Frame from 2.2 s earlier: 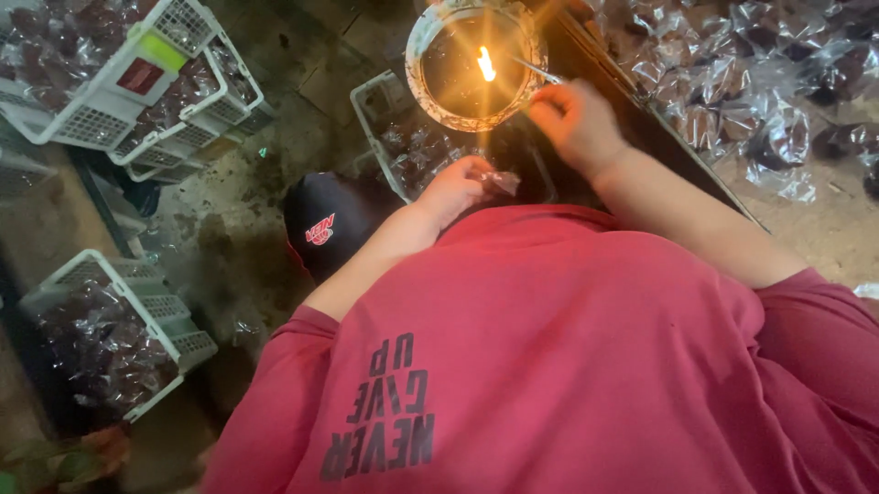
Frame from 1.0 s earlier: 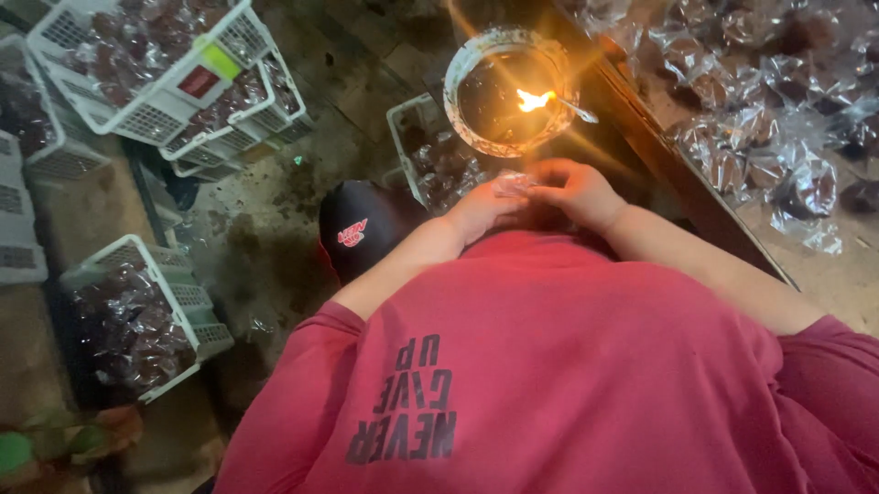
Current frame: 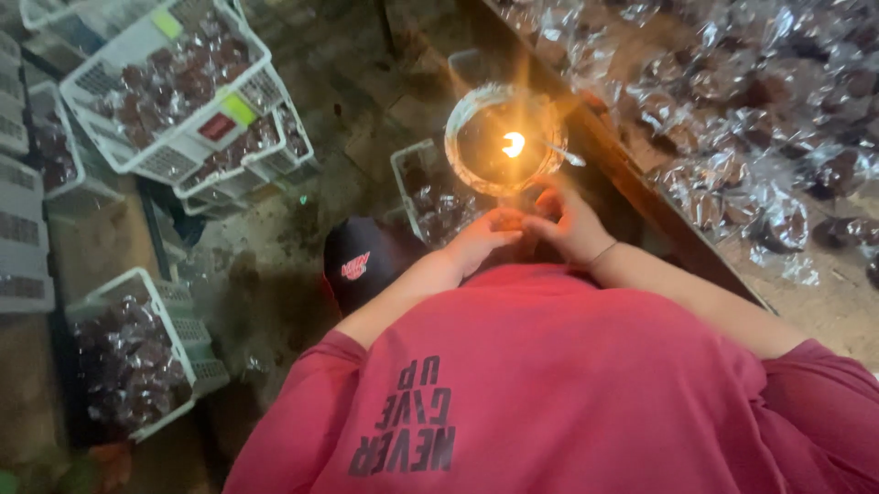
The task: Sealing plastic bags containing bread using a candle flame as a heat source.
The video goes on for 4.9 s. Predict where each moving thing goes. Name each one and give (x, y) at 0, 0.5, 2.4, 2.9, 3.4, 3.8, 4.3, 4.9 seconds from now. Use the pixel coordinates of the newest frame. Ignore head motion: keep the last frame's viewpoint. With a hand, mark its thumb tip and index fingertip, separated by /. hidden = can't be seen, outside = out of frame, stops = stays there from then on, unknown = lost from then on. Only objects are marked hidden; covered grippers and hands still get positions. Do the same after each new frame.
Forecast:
bunch of bagged breads: hidden hidden outside (843, 33) (749, 103) (733, 138) (736, 140) (799, 119)
left hand: (523, 236)/(522, 214) (519, 217)/(516, 209) (415, 294)/(405, 270) unknown
right hand: (524, 222)/(538, 181) (515, 208)/(530, 212) (865, 20)/outside (829, 7)/outside (736, 89)/(750, 66) (727, 107)/(740, 90) (734, 109)/(750, 95) (759, 170)/(761, 129)

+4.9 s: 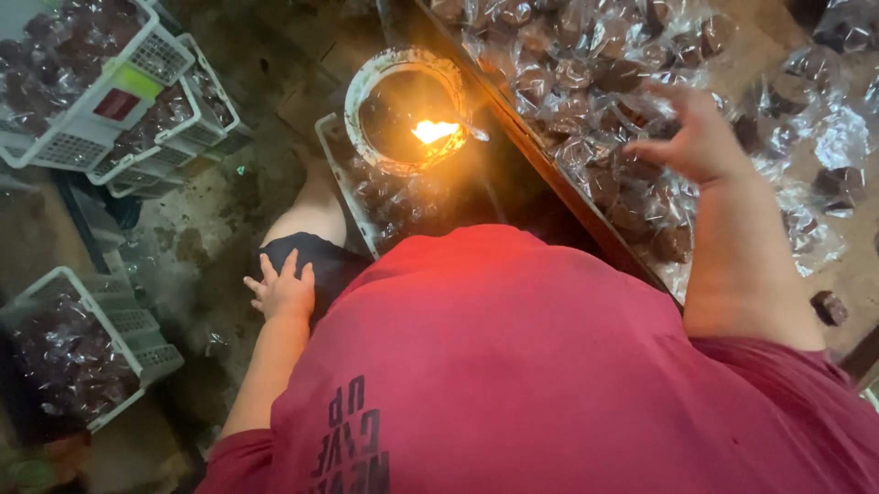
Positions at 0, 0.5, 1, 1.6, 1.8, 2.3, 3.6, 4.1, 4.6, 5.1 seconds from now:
bread in clear plastic bag: (637, 165) (468, 167) (434, 216) (435, 165) (429, 192) (453, 220) hidden hidden hidden hidden
bread in clear plastic bag: hidden hidden hidden hidden hidden hidden (441, 197) (437, 207) (434, 166) (434, 204)
left hand: (306, 262)/(294, 249) (462, 185)/(456, 162) (427, 192)/(428, 190) (416, 202)/(408, 190) (426, 214)/(415, 194) (445, 228)/(441, 207) (461, 220)/(436, 181) (428, 191)/(430, 188) (400, 186)/(394, 172) (427, 212)/(424, 193)
right hand: (645, 132)/(651, 85) (489, 144)/(494, 154) (429, 215)/(440, 215) (426, 148)/(433, 153) (423, 169)/(437, 185) (442, 206)/(450, 197) (465, 158)/(464, 161) (434, 179)/(437, 180) (432, 145)/(435, 149) (419, 181)/(433, 185)

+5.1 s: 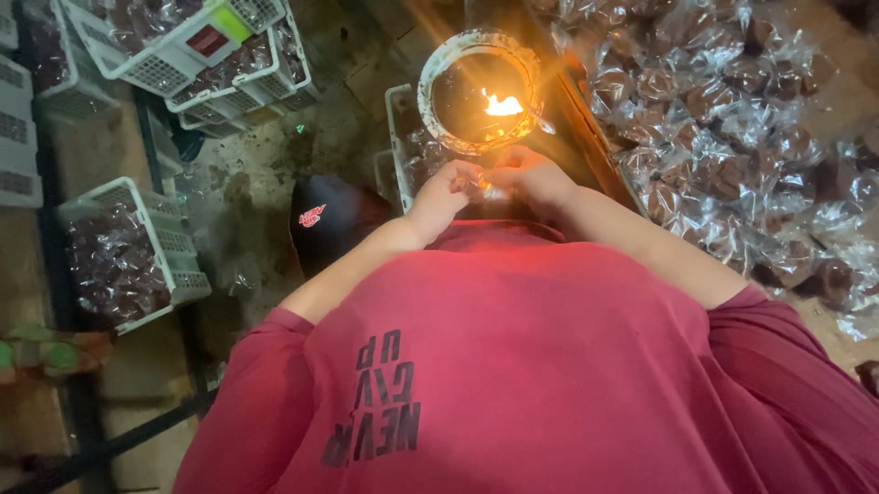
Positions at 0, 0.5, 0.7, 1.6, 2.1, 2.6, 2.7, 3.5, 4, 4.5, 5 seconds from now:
bread in clear plastic bag: hidden (572, 54) (582, 52) (487, 191) (498, 151) (485, 195) (486, 201) hidden hidden hidden hidden
bread in clear plastic bag: hidden hidden hidden (612, 90) (612, 90) (612, 90) (612, 90) (614, 59) (476, 173) (473, 190) (492, 158)
left hand: (478, 197)/(480, 177) (484, 199)/(486, 182) (480, 198)/(482, 186) (484, 173)/(483, 167) (459, 167)/(457, 156) (478, 200)/(482, 184) (469, 207)/(480, 189) (475, 183)/(479, 163) (482, 187)/(472, 155) (467, 169)/(466, 165) (460, 170)/(456, 159)
right hand: (480, 163)/(491, 171) (566, 70)/(581, 40) (570, 55)/(590, 59) (474, 170)/(477, 169) (490, 135)/(494, 147) (490, 175)/(499, 165) (504, 152)/(512, 148) (582, 86)/(640, 18) (490, 163)/(494, 154) (471, 184)/(481, 193) (502, 140)/(501, 141)

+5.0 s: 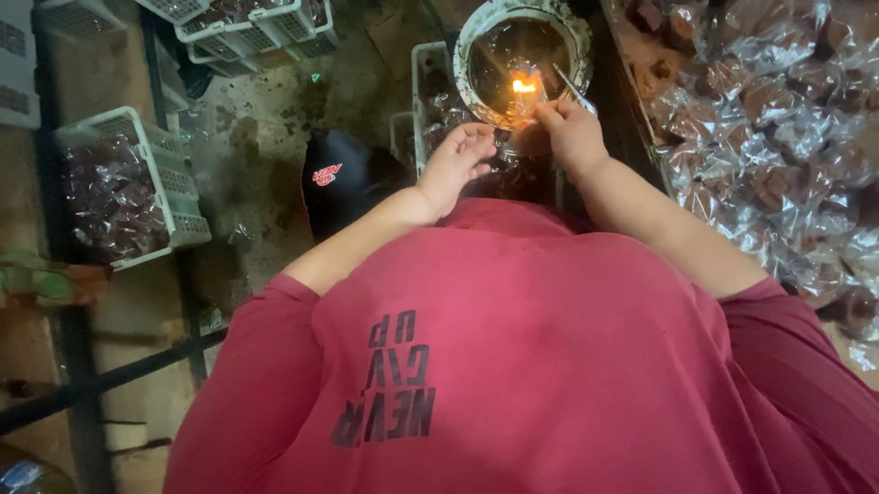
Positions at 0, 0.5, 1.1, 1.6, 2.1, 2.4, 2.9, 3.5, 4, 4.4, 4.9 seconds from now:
bread in clear plastic bag: (527, 134) (503, 178) hidden hidden hidden hidden hidden hidden hidden hidden hidden
bread in clear plastic bag: hidden hidden hidden hidden hidden outside outside (538, 155) (530, 162) (534, 139) (529, 173)
left hand: (492, 143)/(489, 130) (494, 192)/(503, 169) (439, 146)/(432, 137) (430, 141)/(433, 152) (451, 148)/(446, 150) (450, 150)/(447, 150) (469, 156)/(468, 150) (535, 137)/(529, 133) (527, 127)/(521, 119) (532, 147)/(512, 130) (527, 174)/(527, 163)
right hand: (540, 116)/(537, 117) (522, 162)/(528, 149) (691, 103)/(690, 114) outside (766, 207)/(836, 186) (819, 184)/(842, 169) outside (542, 129)/(544, 137) (531, 145)/(533, 147) (548, 115)/(539, 113) (562, 123)/(566, 119)

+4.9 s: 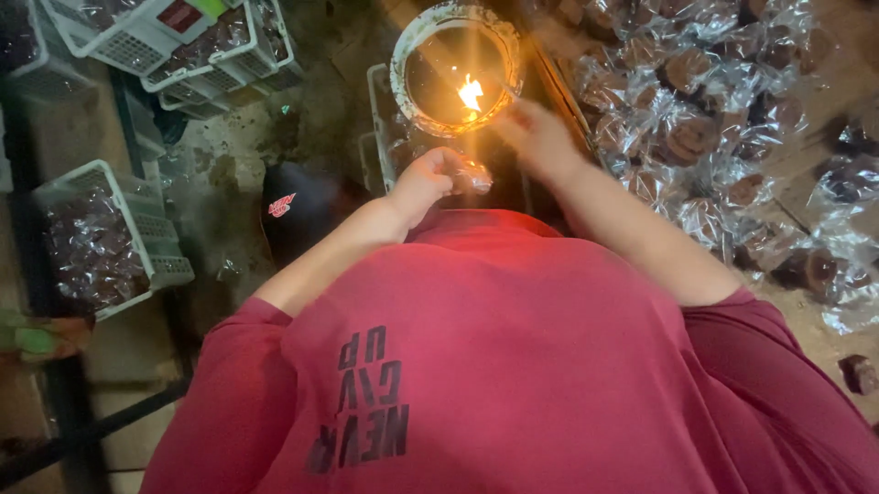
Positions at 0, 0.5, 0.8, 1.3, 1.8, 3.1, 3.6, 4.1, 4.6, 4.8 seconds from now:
bread in clear plastic bag: (602, 85) (618, 56) (486, 131) (473, 173) (477, 142) hidden hidden hidden hidden hidden
bread in clear plastic bag: hidden hidden hidden hidden hidden (616, 59) (472, 158) (463, 169) (465, 178) (457, 180)
left hand: (466, 178)/(464, 167) (451, 166)/(455, 155) (478, 168)/(466, 134) (469, 153)/(468, 147) (441, 138)/(440, 128) (460, 172)/(464, 156) (453, 151)/(467, 136) (464, 160)/(460, 147) (463, 151)/(460, 156) (442, 141)/(441, 134)
right hand: (495, 125)/(500, 120) (617, 70)/(633, 25) (492, 134)/(500, 110) (476, 143)/(482, 145) (476, 122)/(474, 127) (608, 78)/(633, 37) (468, 155)/(477, 125) (465, 150)/(473, 134) (457, 159)/(462, 146) (457, 161)/(458, 168)

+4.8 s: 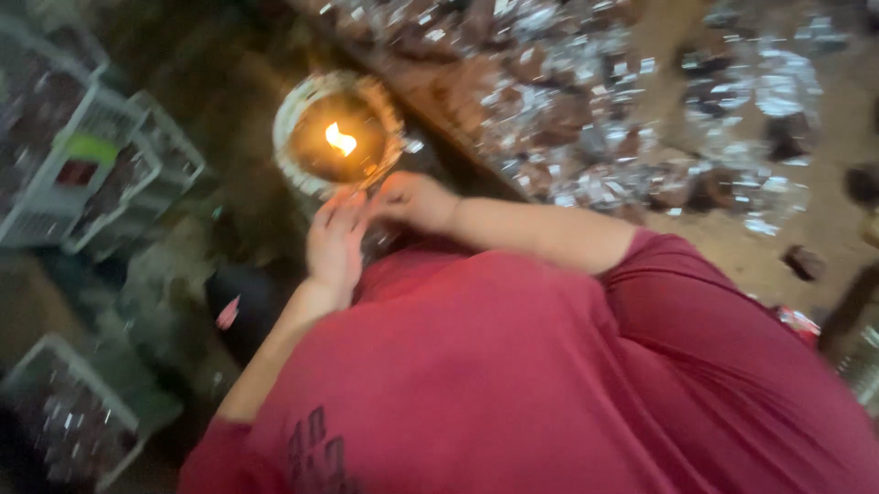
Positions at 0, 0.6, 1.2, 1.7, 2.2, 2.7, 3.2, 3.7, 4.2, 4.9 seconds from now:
bread in clear plastic bag: (376, 231) (384, 192) (377, 203) hidden hidden hidden hidden hidden hidden hidden
bread in clear plastic bag: hidden hidden hidden (477, 76) (377, 210) (368, 198) (380, 225) (371, 184) (368, 203) hidden
left hand: (349, 200)/(347, 194) (374, 207)/(361, 195) (389, 218)/(376, 196) (367, 221)/(352, 201) (376, 221)/(374, 195) (382, 218)/(357, 182) (356, 202)/(358, 210) (345, 201)/(344, 192) (376, 220)/(365, 203) (371, 220)/(374, 205)
right hand: (365, 216)/(371, 220) (373, 168)/(378, 171) (363, 185)/(384, 193) (479, 91)/(474, 61) (387, 182)/(390, 178) (380, 173)/(385, 135) (374, 200)/(368, 198) (371, 162)/(379, 182) (370, 186)/(398, 195) (509, 75)/(519, 35)

